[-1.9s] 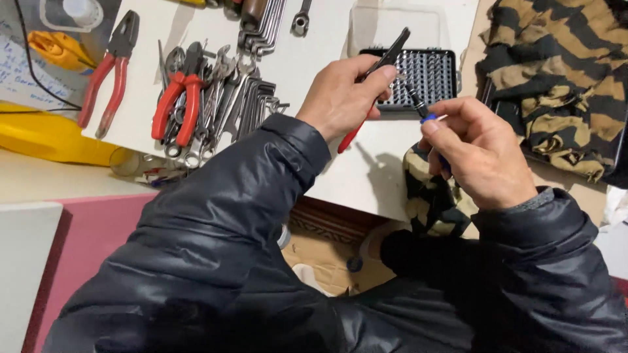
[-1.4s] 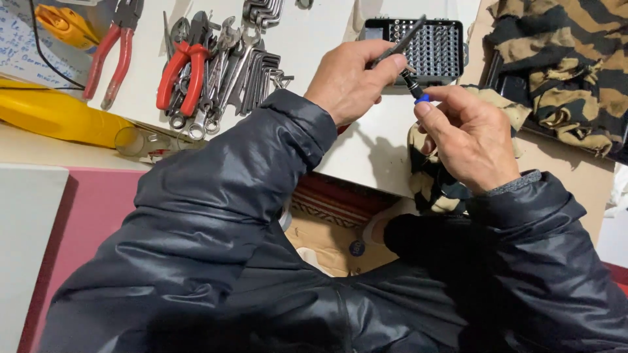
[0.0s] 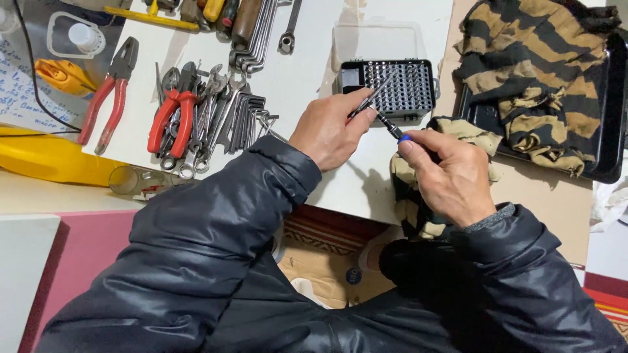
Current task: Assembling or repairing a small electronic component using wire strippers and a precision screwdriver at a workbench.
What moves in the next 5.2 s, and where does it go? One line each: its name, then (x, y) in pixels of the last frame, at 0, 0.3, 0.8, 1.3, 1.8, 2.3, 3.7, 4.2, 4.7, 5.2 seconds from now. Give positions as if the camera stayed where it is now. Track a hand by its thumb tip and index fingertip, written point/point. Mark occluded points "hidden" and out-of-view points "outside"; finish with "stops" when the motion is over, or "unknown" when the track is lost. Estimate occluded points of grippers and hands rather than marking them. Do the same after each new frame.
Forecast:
blue precision screwdriver: (405, 141) (405, 147) (409, 142) (411, 153) (411, 142) (411, 156) (409, 142) (417, 134) (412, 140) (417, 144)
left hand: (369, 109)/(373, 89) (366, 115)/(375, 88) (363, 117)/(370, 97) (366, 116)/(377, 93) (366, 111)/(377, 87) (367, 116)/(379, 91) (370, 117)/(377, 92) (373, 98)/(378, 90) (372, 94)/(375, 87) (370, 83)/(378, 81)
right hand: (408, 138)/(404, 133) (409, 146)/(398, 149) (407, 146)/(411, 135) (408, 147)/(398, 161) (404, 141)/(404, 142) (402, 149)/(393, 160) (415, 139)/(411, 159) (409, 135)/(416, 126) (409, 139)/(405, 141) (422, 146)/(407, 145)

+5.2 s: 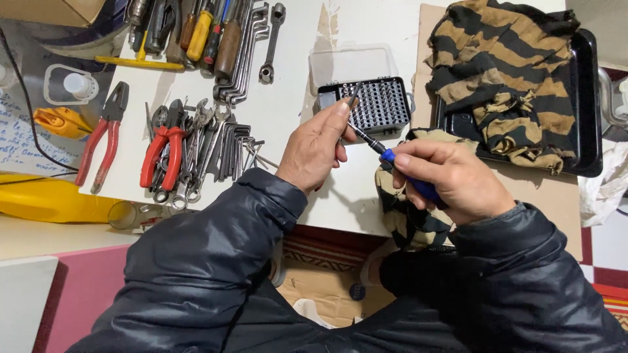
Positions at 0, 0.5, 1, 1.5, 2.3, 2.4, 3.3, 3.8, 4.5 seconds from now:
red-handled wire strippers: (341, 120) (342, 121) (340, 120) (348, 122) (343, 120) (343, 120) (334, 135) stops
left hand: (341, 107)/(352, 103) (341, 108)/(356, 115) (339, 110)/(352, 110) (348, 109)/(359, 132) (346, 111)/(359, 128) (345, 112)/(358, 130) (338, 120)/(344, 98) (347, 134)/(358, 108) (350, 141)/(355, 115)
right hand: (397, 160)/(384, 160) (385, 162)/(385, 150) (391, 163)/(395, 154) (392, 166)/(401, 155) (392, 161)/(390, 152) (393, 165)/(388, 163) (399, 160)/(389, 159) (392, 161)/(383, 158) (397, 160)/(384, 165)

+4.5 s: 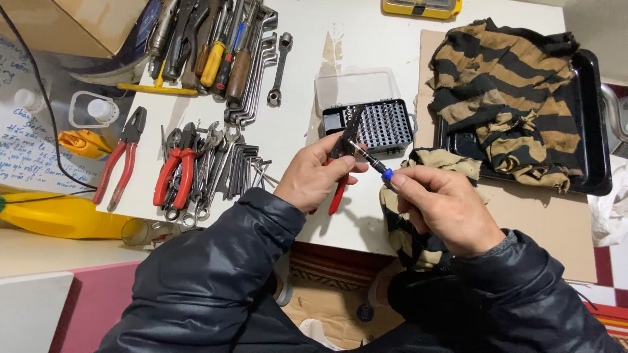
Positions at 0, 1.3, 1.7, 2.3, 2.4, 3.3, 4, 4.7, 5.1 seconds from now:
blue precision screwdriver: (390, 176) (397, 171) (394, 171) (391, 174) (392, 173) (403, 163) (390, 173) stops
left hand: (353, 159)/(358, 135) (347, 159)/(353, 136) (349, 157)/(355, 145) (352, 160)/(358, 143) (351, 160)/(357, 142) (358, 157)/(348, 123) (353, 160)/(353, 139) (342, 158)/(341, 142) (342, 156)/(341, 142)
right hand: (398, 177)/(385, 182) (396, 174)/(392, 165) (400, 171)/(391, 170) (391, 177)/(389, 169) (394, 175)/(391, 168) (402, 171)/(403, 158) (394, 178)/(386, 173) (389, 185)/(389, 179) (383, 181)/(392, 169)

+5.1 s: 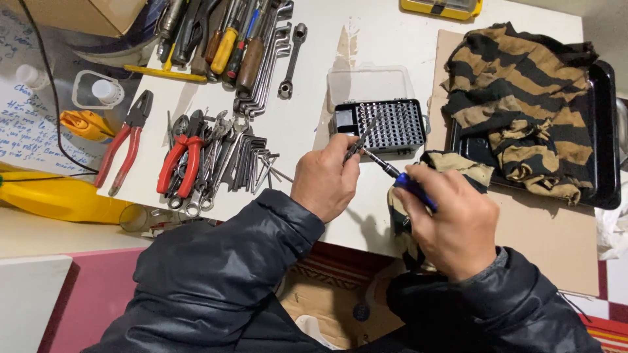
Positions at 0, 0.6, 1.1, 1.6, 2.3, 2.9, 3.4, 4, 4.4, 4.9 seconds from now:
red-handled wire strippers: (355, 149) (356, 149) (352, 156) (356, 151) (351, 158) (349, 167) (348, 168) (353, 159) (351, 154) (346, 155)
blue precision screwdriver: (404, 181) (404, 182) (402, 185) (404, 184) (403, 181) (405, 179) (400, 184) (410, 181) (411, 171) (413, 167)
left hand: (355, 157)/(355, 142) (354, 159)/(354, 144) (357, 135)/(371, 131) (364, 136)/(368, 141) (359, 135)/(366, 146) (360, 136)/(367, 151) (360, 137)/(365, 150) (362, 167)/(362, 142) (356, 159)/(364, 155) (353, 157)/(357, 164)
right hand: (398, 185)/(407, 173) (401, 190)/(407, 179) (398, 198)/(397, 189) (398, 185)/(405, 179) (406, 185)/(409, 180) (407, 182)/(409, 180) (405, 180)/(402, 189) (405, 187)/(415, 173) (424, 178)/(433, 163) (423, 169)/(433, 162)

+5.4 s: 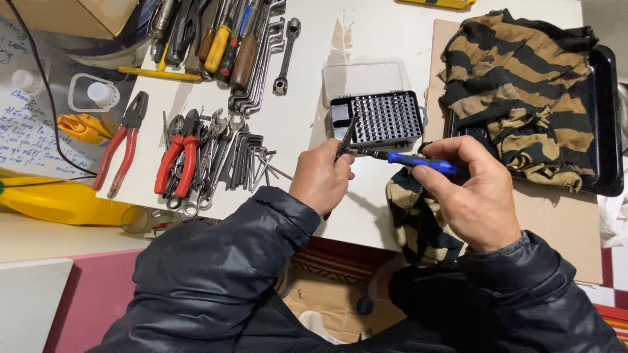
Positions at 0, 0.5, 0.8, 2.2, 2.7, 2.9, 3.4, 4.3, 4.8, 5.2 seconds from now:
blue precision screwdriver: (406, 160) (405, 163) (404, 163) (400, 170) (399, 173) (400, 171) (400, 175) (396, 176) (397, 174) (400, 178)
right hand: (418, 168)/(426, 154) (414, 164)/(419, 159) (417, 166)/(426, 158) (408, 187)/(418, 172) (413, 175)/(412, 164) (409, 182)/(415, 164) (408, 183)/(408, 183) (410, 174)/(402, 173) (410, 175)/(406, 170) (404, 193)/(411, 183)

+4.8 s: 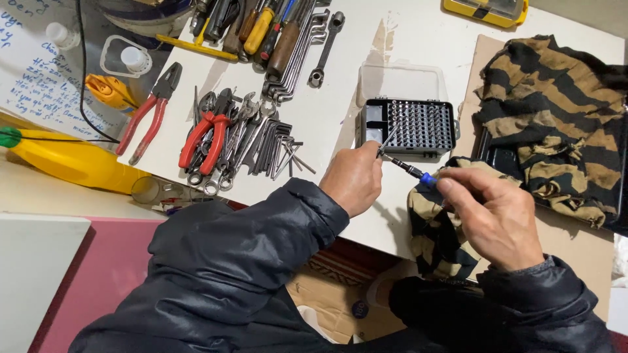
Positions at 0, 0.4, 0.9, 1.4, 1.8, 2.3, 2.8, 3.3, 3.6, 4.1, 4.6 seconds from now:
red-handled wire strippers: (382, 148) (382, 150) (382, 150) (382, 151) (383, 151) (384, 151) (384, 150) (383, 153) (377, 155) (367, 142) (379, 154)
blue precision screwdriver: (429, 179) (430, 184) (430, 186) (429, 188) (426, 187) (426, 189) (425, 189) (423, 190) (423, 187) (415, 191) (394, 189)
left hand: (375, 159)/(372, 166) (375, 161)/(373, 166) (375, 161)/(373, 166) (375, 163)/(373, 166) (376, 164)/(372, 169) (381, 162)/(374, 168) (380, 163)/(374, 166) (376, 165)/(373, 169) (384, 161)/(378, 146) (394, 146)/(385, 137) (406, 160)/(396, 138)
right hand: (443, 182)/(438, 177) (433, 199)/(441, 190) (427, 204)/(437, 193) (430, 203)/(440, 198) (429, 196)/(429, 181) (429, 200)/(426, 199) (438, 189)/(431, 194) (427, 193)/(428, 207) (424, 192)/(422, 202) (413, 196)/(414, 192) (390, 196)/(395, 184)

